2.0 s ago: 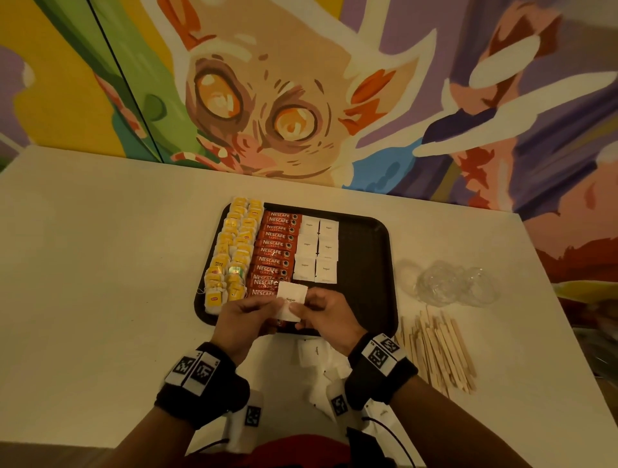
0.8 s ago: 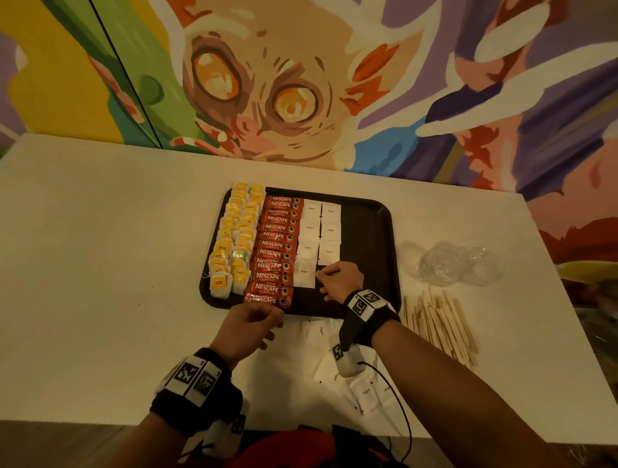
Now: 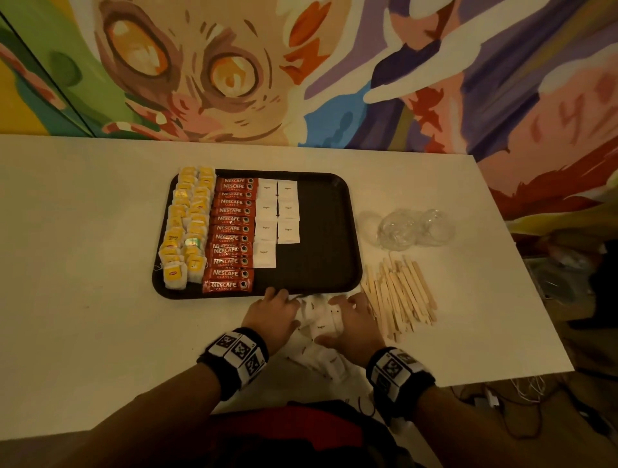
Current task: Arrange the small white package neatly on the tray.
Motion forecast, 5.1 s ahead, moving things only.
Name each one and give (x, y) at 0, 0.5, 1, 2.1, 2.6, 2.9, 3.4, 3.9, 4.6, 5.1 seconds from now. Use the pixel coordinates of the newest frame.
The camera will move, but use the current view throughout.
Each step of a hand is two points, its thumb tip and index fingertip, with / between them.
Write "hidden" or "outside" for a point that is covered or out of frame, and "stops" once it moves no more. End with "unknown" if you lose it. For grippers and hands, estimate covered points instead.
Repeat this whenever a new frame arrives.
white sugar packet: hidden (325, 326) (326, 322) (295, 293) (280, 291) (273, 293) (267, 271) (290, 248) stops
white sugar packet: hidden (304, 311) (296, 308) (265, 289) (262, 289) (254, 283) (243, 269) (237, 269) stops
white sugar packet: hidden hidden hidden (266, 307) (261, 310) (258, 305) (248, 291) (241, 290) (238, 292) (236, 290)
left hand: (299, 319)/(296, 303) (308, 326)/(299, 293) (296, 314)/(289, 299) (265, 280)/(267, 284) (266, 277)/(269, 274) (263, 269)/(269, 276) (253, 262)/(252, 259) (242, 263)/(239, 260) stops
right hand: (315, 339)/(330, 301) (313, 340)/(322, 311) (318, 330)/(326, 317) (301, 284)/(300, 284) (279, 281)/(282, 277) (269, 276)/(272, 273) (273, 273)/(273, 268) (297, 246)/(303, 242) (293, 248)/(300, 246) (296, 244)/(303, 240)

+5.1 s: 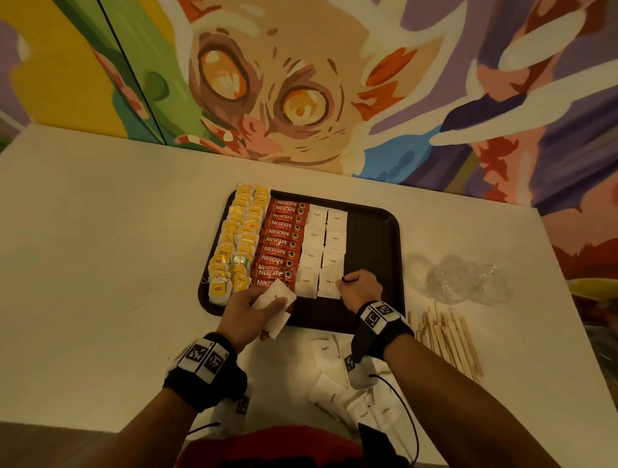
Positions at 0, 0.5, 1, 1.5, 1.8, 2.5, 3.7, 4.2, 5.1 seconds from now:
white sugar packet: (276, 298) (284, 306) (313, 299) (304, 304) (305, 307) (303, 306) hidden hidden (304, 307)
white sugar packet: (277, 321) (282, 333) (282, 317) (268, 322) (268, 323) (271, 320) (299, 302) (306, 310) (329, 306)
left hand: (284, 296)/(280, 291) (297, 314)/(294, 301) (278, 311)/(280, 302) (264, 315)/(266, 308) (265, 315)/(266, 306) (268, 312)/(269, 304) (285, 295)/(287, 289) (302, 296)/(302, 289) (297, 329)/(300, 326)
right hand: (339, 279)/(346, 276) (292, 306)/(293, 300) (314, 295)/(317, 284) (307, 294)/(312, 286) (306, 298)/(312, 289) (305, 298)/(309, 289) (305, 317)/(311, 314) (308, 307)/(306, 302) (333, 303)/(339, 300)

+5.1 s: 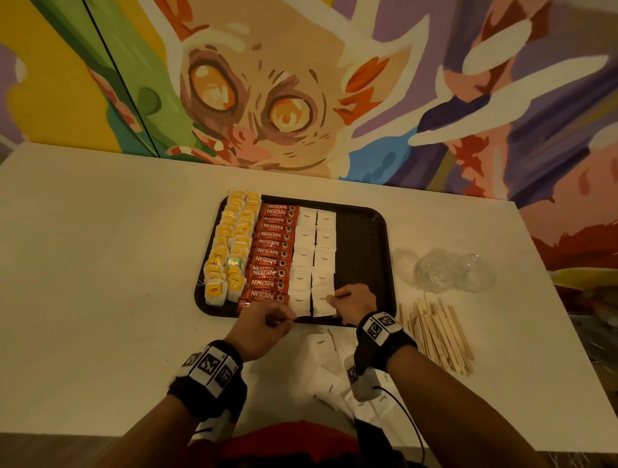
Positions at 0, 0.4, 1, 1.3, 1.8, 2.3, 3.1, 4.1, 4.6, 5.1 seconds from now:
white sugar packet: hidden hidden hidden (323, 344) (316, 347) (297, 316) (298, 241) (307, 207) stops
white sugar packet: hidden hidden hidden hidden (357, 373) (340, 319) (323, 242) (332, 213) stops
left hand: (293, 321)/(296, 317) (297, 329)/(300, 326) (340, 394)/(346, 360) (333, 401)/(334, 366) (319, 353)/(320, 347) (301, 323)/(300, 297) (297, 241)/(293, 237) (300, 206)/(294, 205) (302, 212)/(295, 212) (304, 211)/(298, 211)
right hand: (327, 297)/(333, 295) (330, 302)/(339, 300) (357, 412)/(354, 377) (356, 424)/(352, 382) (341, 375)/(345, 368) (339, 309)/(340, 305) (317, 244)/(320, 231) (334, 214)/(340, 213) (330, 215)/(336, 215) (336, 213)/(342, 213)

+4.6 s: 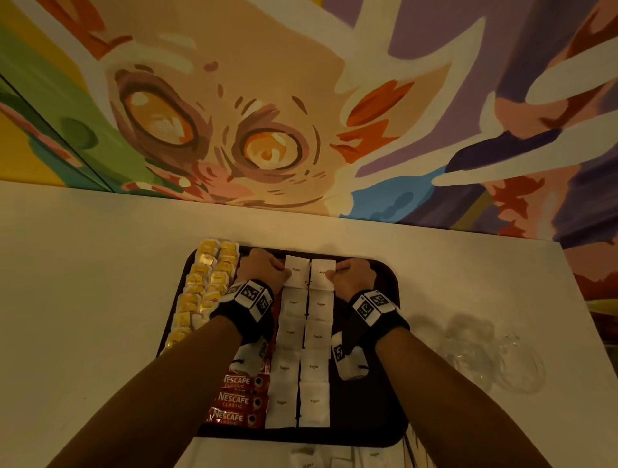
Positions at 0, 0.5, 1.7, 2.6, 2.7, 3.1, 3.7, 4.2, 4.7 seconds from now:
white sugar packet: hidden hidden (313, 463) outside outside (303, 454) (292, 429) (279, 417) (286, 409)
white sugar packet: hidden hidden outside outside outside outside (312, 460) (319, 422) (308, 400)
left hand: (291, 269)/(282, 267) (291, 272)/(284, 271) outside/(317, 441) outside outside (308, 443)/(311, 449) (298, 447)/(299, 432) (272, 402)/(282, 397) (289, 405)/(284, 389)
right hand: (326, 271)/(334, 267) (333, 271)/(342, 268) (365, 465)/(387, 460) outside outside (358, 459)/(348, 460) (313, 437)/(309, 427) (333, 415)/(323, 398) (318, 404)/(315, 380)

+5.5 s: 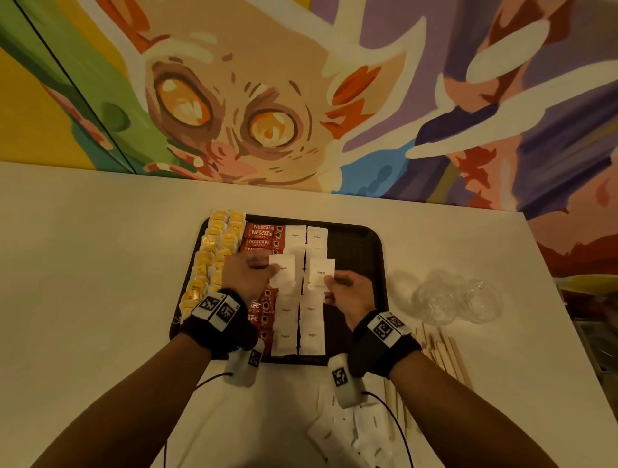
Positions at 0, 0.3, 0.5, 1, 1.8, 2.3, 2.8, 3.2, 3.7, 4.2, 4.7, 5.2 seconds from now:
white sugar packet: (282, 271) (289, 255) (293, 257) stops
white sugar packet: (322, 273) (321, 260) stops
white sugar packet: hidden hidden hidden hidden hidden hidden hidden (322, 400) (312, 389) (307, 378) (282, 322) (281, 276)
white sugar packet: hidden hidden hidden hidden (347, 385) (347, 385) (347, 385) (347, 385) (346, 394) (337, 382) (329, 331) (321, 284)
left hand: (276, 262)/(268, 249) (282, 247)/(274, 235) (286, 249)/(277, 238) (287, 249)/(277, 241) (321, 313)/(318, 309) (339, 413)/(335, 374) (339, 420)/(332, 376) (328, 412)/(330, 384) (323, 403)/(300, 366) (307, 381)/(302, 361) (280, 330)/(275, 306) (270, 275)/(264, 268)
right hand: (326, 276)/(329, 271) (326, 261)/(331, 258) (325, 259)/(329, 257) (325, 262)/(329, 259) (349, 319)/(351, 317) (350, 380)/(368, 376) (343, 391)/(367, 380) (353, 389)/(357, 396) (348, 394)/(358, 394) (346, 383)/(352, 376) (336, 335)/(336, 326) (331, 287)/(333, 282)

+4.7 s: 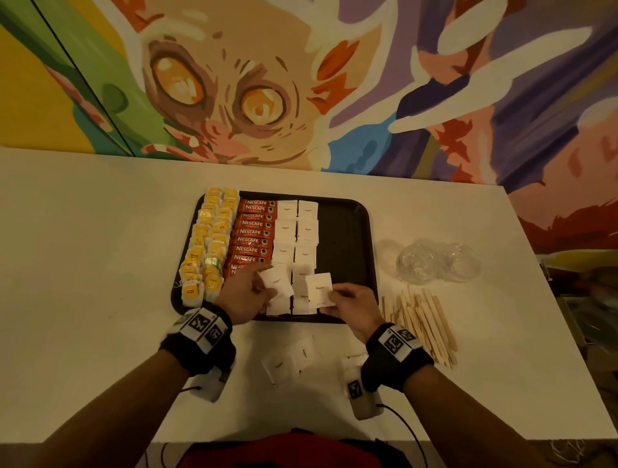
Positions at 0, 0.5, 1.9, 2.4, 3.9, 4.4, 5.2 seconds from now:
white sugar packet: (276, 282) (275, 245) (285, 251) stops
white sugar packet: (320, 290) (313, 250) (307, 251) stops
white sugar packet: (278, 367) (278, 367) (278, 367) (278, 367) (267, 322) (263, 282) (279, 268)
white sugar packet: (303, 354) (303, 354) (303, 354) (303, 354) (310, 331) (311, 287) (307, 269)
left hand: (274, 287)/(269, 267) (264, 241)/(258, 236) (277, 247)/(269, 244) (293, 277)/(290, 272) (267, 329)/(264, 311) (253, 279)/(256, 264) (275, 264)/(267, 254)
right hand: (327, 293)/(327, 285) (322, 252)/(324, 248) (315, 252)/(321, 247) (321, 281)/(321, 276) (305, 334)/(306, 328) (312, 289)/(311, 274) (315, 265)/(320, 258)

